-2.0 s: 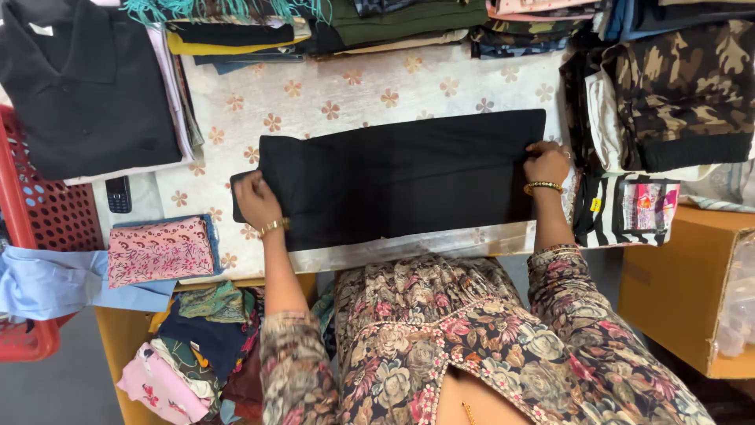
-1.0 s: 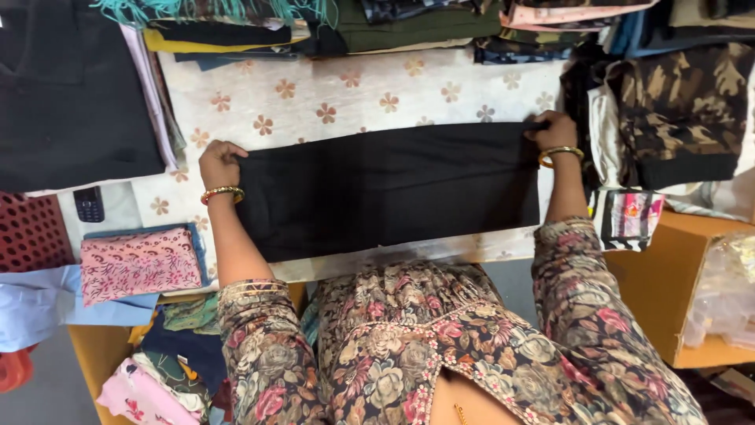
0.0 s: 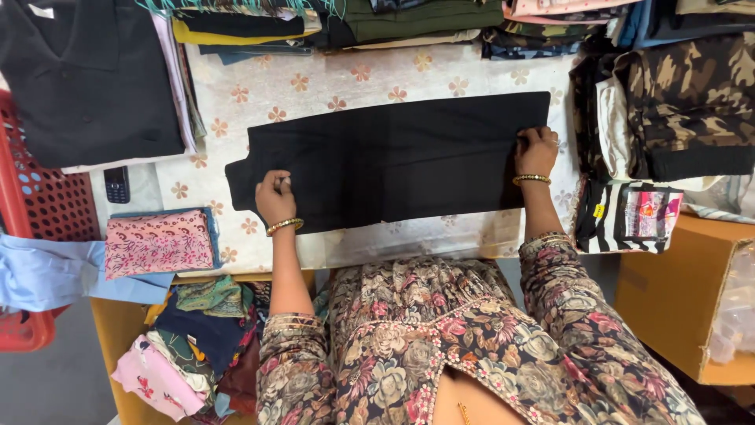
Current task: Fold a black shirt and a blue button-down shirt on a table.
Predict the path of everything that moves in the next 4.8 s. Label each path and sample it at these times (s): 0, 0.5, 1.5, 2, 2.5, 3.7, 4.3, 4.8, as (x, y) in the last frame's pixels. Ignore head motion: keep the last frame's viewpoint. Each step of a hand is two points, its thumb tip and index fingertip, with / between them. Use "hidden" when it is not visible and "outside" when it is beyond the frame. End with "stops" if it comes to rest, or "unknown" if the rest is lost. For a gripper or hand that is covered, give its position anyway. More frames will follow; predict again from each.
left hand: (288, 182)/(287, 178) (277, 197)/(279, 192) (271, 205)/(267, 195) (366, 149)/(361, 119) (301, 149)/(284, 122) (313, 226)/(287, 229) (273, 208)/(275, 207) (304, 209)/(279, 203)
right hand: (522, 141)/(521, 134) (522, 144)/(520, 137) (537, 160)/(533, 156) (438, 151)/(439, 118) (512, 118)/(531, 93) (418, 198)/(409, 181) (400, 219)/(389, 208) (371, 238)/(353, 227)

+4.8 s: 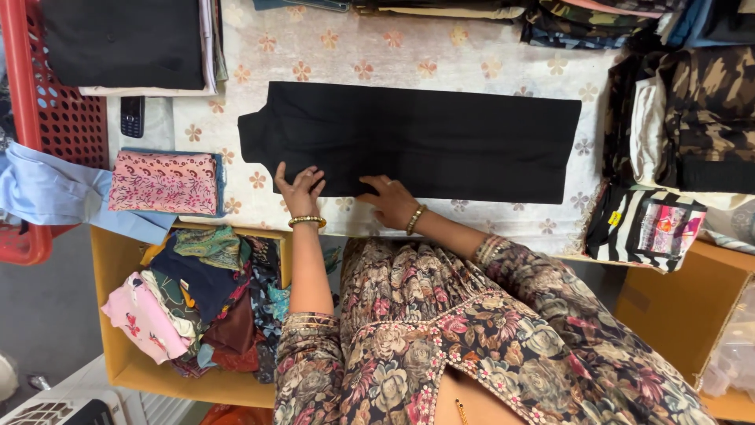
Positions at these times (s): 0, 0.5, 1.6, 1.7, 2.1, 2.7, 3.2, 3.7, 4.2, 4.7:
black collared shirt: (408, 142) (409, 140) (417, 138) (417, 136) (419, 138) (419, 135) (419, 135) (419, 135) (410, 131) (372, 133)
left hand: (309, 174)/(284, 163) (284, 191)/(286, 164) (306, 169)/(309, 159) (303, 160)/(302, 145) (307, 127)/(292, 93) (366, 141)/(365, 114) (341, 150)/(329, 122) (354, 136)/(343, 112) (483, 164)/(487, 147) (443, 126)/(454, 128)
right hand: (375, 213)/(358, 199) (359, 197)/(336, 182) (351, 166)/(350, 154) (355, 151)/(358, 138) (373, 134)/(373, 118) (374, 152)/(372, 124) (500, 137)/(521, 111) (519, 137)/(544, 112) (544, 151)/(567, 144) (463, 164)/(471, 131)

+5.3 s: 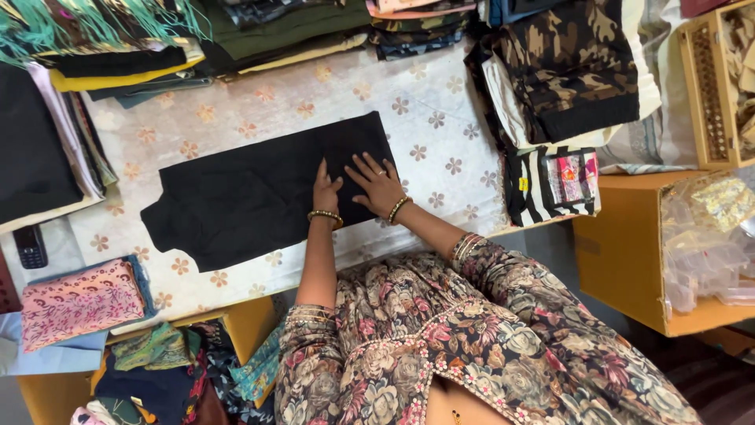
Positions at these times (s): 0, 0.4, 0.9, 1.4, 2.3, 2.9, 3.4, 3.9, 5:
black collared shirt: (277, 192) (277, 191) (272, 191) (310, 186) (308, 185) (303, 188) (298, 190) (295, 195) (288, 201)
left hand: (344, 180)/(328, 153) (336, 181)/(324, 162) (350, 191)/(344, 169) (387, 191)/(383, 165) (377, 170)/(364, 157) (358, 188)/(333, 153) (365, 189)/(355, 162) (360, 183)/(354, 163) (312, 242)/(322, 243)
right hand: (353, 198)/(346, 165) (360, 195)/(353, 169) (370, 168)/(383, 149) (411, 160)/(416, 149) (379, 183)/(380, 152) (359, 193)/(354, 163) (386, 178)/(389, 149) (376, 187)/(382, 155) (252, 181)/(255, 168)

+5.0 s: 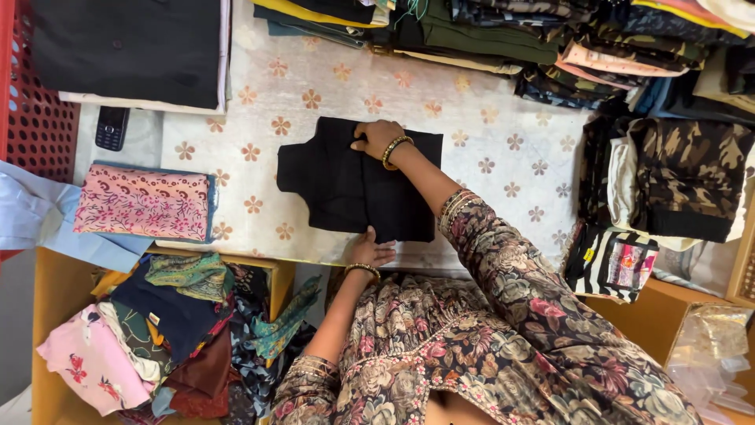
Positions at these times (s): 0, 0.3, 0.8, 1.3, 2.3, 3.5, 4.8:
black collared shirt: (366, 179) (361, 178) (359, 175) (354, 172) (353, 179) (423, 141) (409, 137)
left hand: (370, 226)/(372, 231) (364, 226)/(372, 233) (375, 228)/(371, 228) (321, 226)/(312, 225) (301, 222)/(295, 214) (387, 207)/(398, 190) (380, 181)/(379, 182)
right hand: (354, 148)/(359, 137) (363, 152)/(356, 141) (378, 140)/(366, 131) (361, 124)/(351, 111) (306, 129)/(291, 115) (478, 208)/(471, 197) (448, 184)/(451, 172)

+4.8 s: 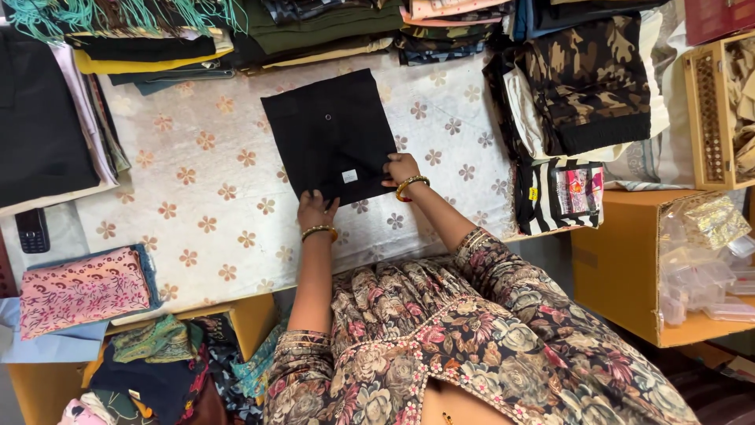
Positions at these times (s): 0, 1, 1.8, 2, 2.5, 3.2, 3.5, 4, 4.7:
black collared shirt: (332, 137) (329, 140) (339, 144) (343, 137) (340, 123) (331, 127) (331, 129) (333, 130) (336, 134)
left hand: (318, 189)/(318, 190) (306, 202)/(300, 186) (288, 149)/(287, 147) (282, 106)/(286, 115) (271, 74)/(275, 89) (302, 190)/(299, 180) (311, 190)/(302, 190) (308, 185)/(301, 190) (301, 196)/(293, 198)
right hand: (385, 168)/(386, 154) (387, 164)/(392, 153) (390, 127)/(388, 123) (386, 87)/(388, 80) (378, 56)/(382, 45) (400, 161)/(397, 153) (396, 169)/(398, 165) (399, 158)/(401, 159) (405, 163)/(410, 162)

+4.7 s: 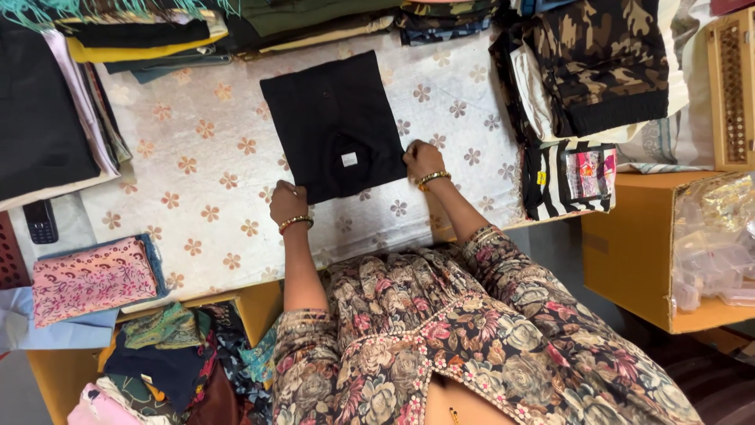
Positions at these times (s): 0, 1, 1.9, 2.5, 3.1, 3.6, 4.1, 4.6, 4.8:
black collared shirt: (334, 125) (337, 131) (339, 133) (339, 135) (338, 133) (348, 130) stops
left hand: (300, 189)/(293, 192) (306, 208)/(307, 212) (309, 187)/(307, 179) (346, 207)/(351, 188) (327, 204)/(339, 199) (346, 193)/(335, 167) (342, 113)/(331, 82) stops
right hand: (406, 154)/(411, 153) (409, 178)/(413, 176) (404, 159)/(402, 149) (389, 190)/(386, 179) (396, 186)/(389, 178) (398, 179)/(381, 156) (359, 100)/(361, 65) (362, 100)/(365, 62) (360, 98)/(364, 59)

